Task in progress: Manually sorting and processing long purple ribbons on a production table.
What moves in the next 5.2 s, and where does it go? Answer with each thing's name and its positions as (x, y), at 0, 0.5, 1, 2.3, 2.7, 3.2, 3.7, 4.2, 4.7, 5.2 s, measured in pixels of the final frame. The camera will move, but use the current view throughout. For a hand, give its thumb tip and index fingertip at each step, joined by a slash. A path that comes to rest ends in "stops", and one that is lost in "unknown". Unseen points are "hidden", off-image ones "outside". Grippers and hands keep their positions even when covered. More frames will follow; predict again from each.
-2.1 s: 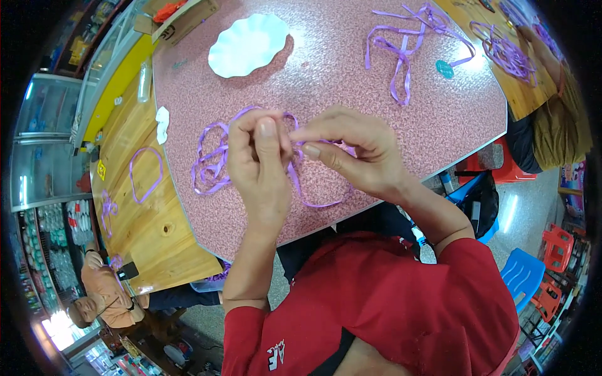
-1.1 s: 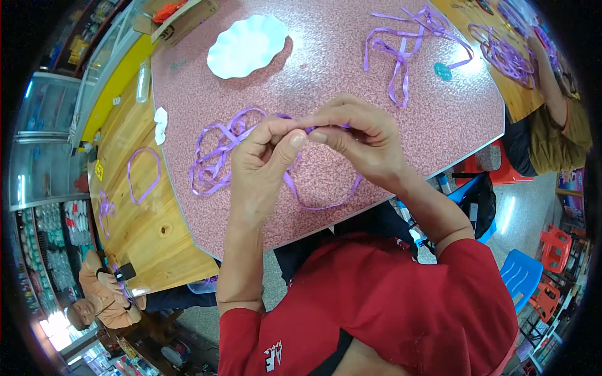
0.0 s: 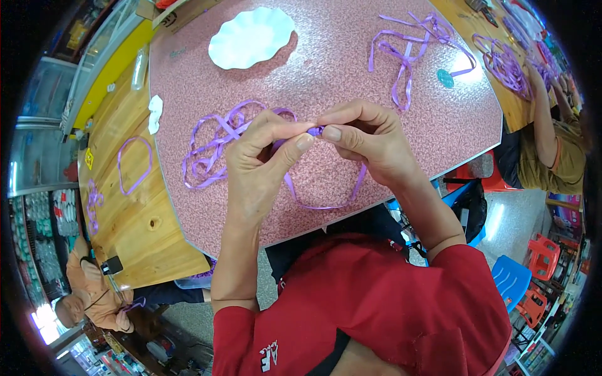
purple ribbon loop: (314, 133) (317, 138) (317, 137) (328, 149) (323, 133) (326, 132) (331, 138) (334, 146) (323, 127) (332, 141)
left hand: (308, 142)/(309, 128) (314, 144)/(314, 134) (314, 143)/(311, 137) (331, 154)/(325, 136) (315, 133)/(324, 131) (311, 129)/(325, 131) (321, 130)/(325, 142) (335, 140)/(333, 140) (305, 111)/(325, 131) (328, 133)/(322, 133)
right hand: (330, 132)/(323, 123) (333, 143)/(327, 132) (327, 139)/(321, 131) (338, 156)/(335, 145) (329, 145)/(332, 128) (335, 141)/(334, 122) (339, 149)/(337, 132) (348, 156)/(344, 138) (333, 135)/(334, 116) (339, 150)/(337, 133)

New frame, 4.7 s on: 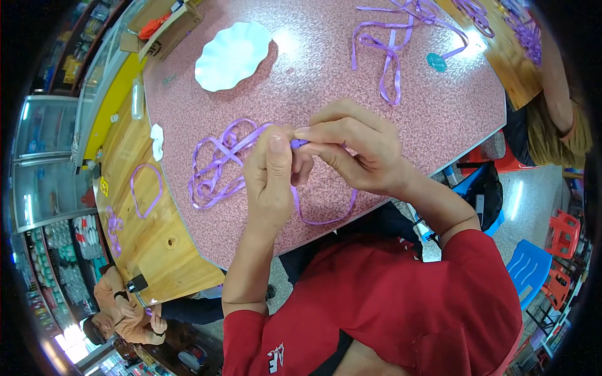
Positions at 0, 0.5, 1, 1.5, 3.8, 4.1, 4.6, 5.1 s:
purple ribbon loop: (298, 145) (308, 158) (304, 156) (301, 156) (295, 144) (289, 147) (231, 182) (260, 162)
left hand: (276, 133)/(303, 147) (302, 151)/(299, 151) (311, 158)/(299, 149) (297, 161)/(288, 149) (283, 145)/(290, 146) (278, 148)/(284, 145) (207, 163)/(193, 157) (244, 133)/(225, 105)
right hand: (310, 150)/(305, 134) (317, 166)/(310, 150) (314, 155)/(310, 158) (318, 160)/(305, 153) (306, 142)/(291, 125) (308, 153)/(295, 135) (252, 164)/(210, 143) (255, 140)/(240, 128)

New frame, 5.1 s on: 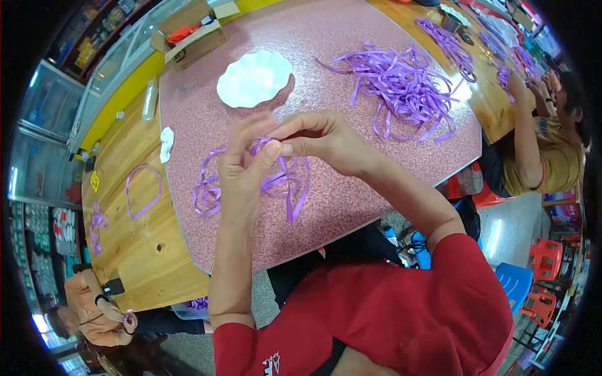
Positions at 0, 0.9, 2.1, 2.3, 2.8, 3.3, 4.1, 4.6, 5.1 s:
purple ribbon loop: (284, 167) (295, 173) (302, 166) (304, 167) (307, 167) (305, 167) (309, 167) (284, 139) (283, 146)
left hand: (276, 140)/(263, 115) (278, 141)/(277, 128) (275, 141)/(279, 136) (277, 142)/(280, 137) (282, 145)/(280, 138) (281, 145)/(280, 139) (283, 145)/(282, 142) (279, 142)/(281, 143) (280, 154)/(280, 151)
right hand: (284, 147)/(273, 136) (290, 142)/(281, 131) (294, 132)/(285, 128) (293, 133)/(287, 127) (295, 140)/(290, 131) (295, 142)/(287, 135) (294, 139)/(288, 133) (294, 144)/(290, 135) (298, 151)/(291, 140)

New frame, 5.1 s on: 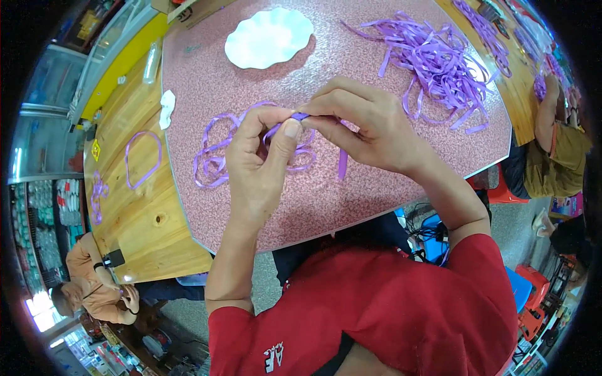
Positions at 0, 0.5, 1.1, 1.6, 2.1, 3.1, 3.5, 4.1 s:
purple ribbon loop: (299, 117) (297, 140) (297, 127) (300, 126) (308, 143) (311, 138) (314, 151) (314, 142)
left hand: (295, 126)/(294, 123) (302, 145)/(298, 138) (292, 123)/(303, 135) (289, 125)/(304, 137) (303, 138)/(312, 144) (309, 148)/(307, 132) (311, 158)/(307, 145) (321, 145)/(315, 128)
right hand: (317, 124)/(309, 110) (318, 144)/(305, 131) (316, 130)/(305, 118) (322, 130)/(306, 122) (331, 143)/(323, 128) (331, 147)/(321, 129) (331, 155)/(321, 151) (336, 141)/(322, 143)

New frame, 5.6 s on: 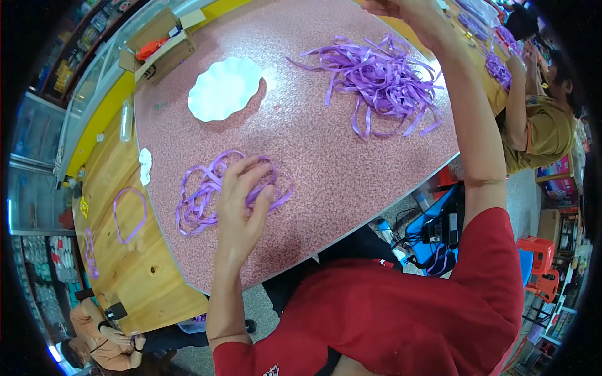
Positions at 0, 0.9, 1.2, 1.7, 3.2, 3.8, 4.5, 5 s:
purple ribbon loop: (263, 188) (250, 175) (267, 190) stops
purple ribbon: hidden (320, 26) hidden hidden (278, 143) (261, 169) (260, 159) (262, 158)
left hand: (270, 189)/(266, 168) (284, 193)/(284, 175) (241, 117)/(220, 99) (247, 84)/(225, 74) (272, 148)/(270, 143) (248, 185)/(246, 181) (261, 173)/(258, 169) (259, 171)/(253, 168)
right hand: outside outside/(280, 0) unknown

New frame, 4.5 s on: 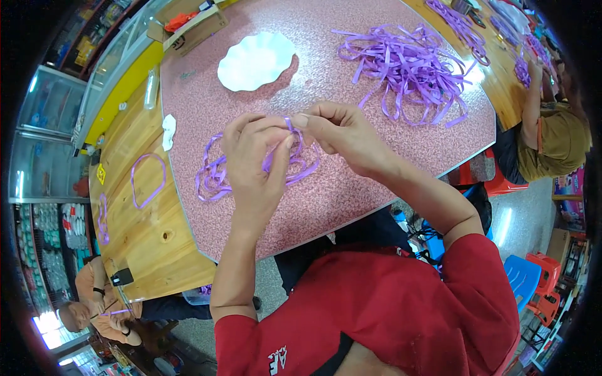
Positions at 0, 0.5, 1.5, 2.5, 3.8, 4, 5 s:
purple ribbon: (289, 126) (290, 125) (286, 123) (310, 125) (302, 124) stops
left hand: (288, 140)/(286, 135) (286, 137)/(281, 134) (281, 125)/(282, 120) (293, 131)/(294, 120) (295, 131)/(290, 126) stops
right hand: (297, 124)/(294, 127) (296, 124)/(290, 127) (297, 133)/(295, 125) (309, 110)/(307, 120) (305, 111)/(315, 128) (305, 115)/(316, 129) (307, 125)/(300, 120)

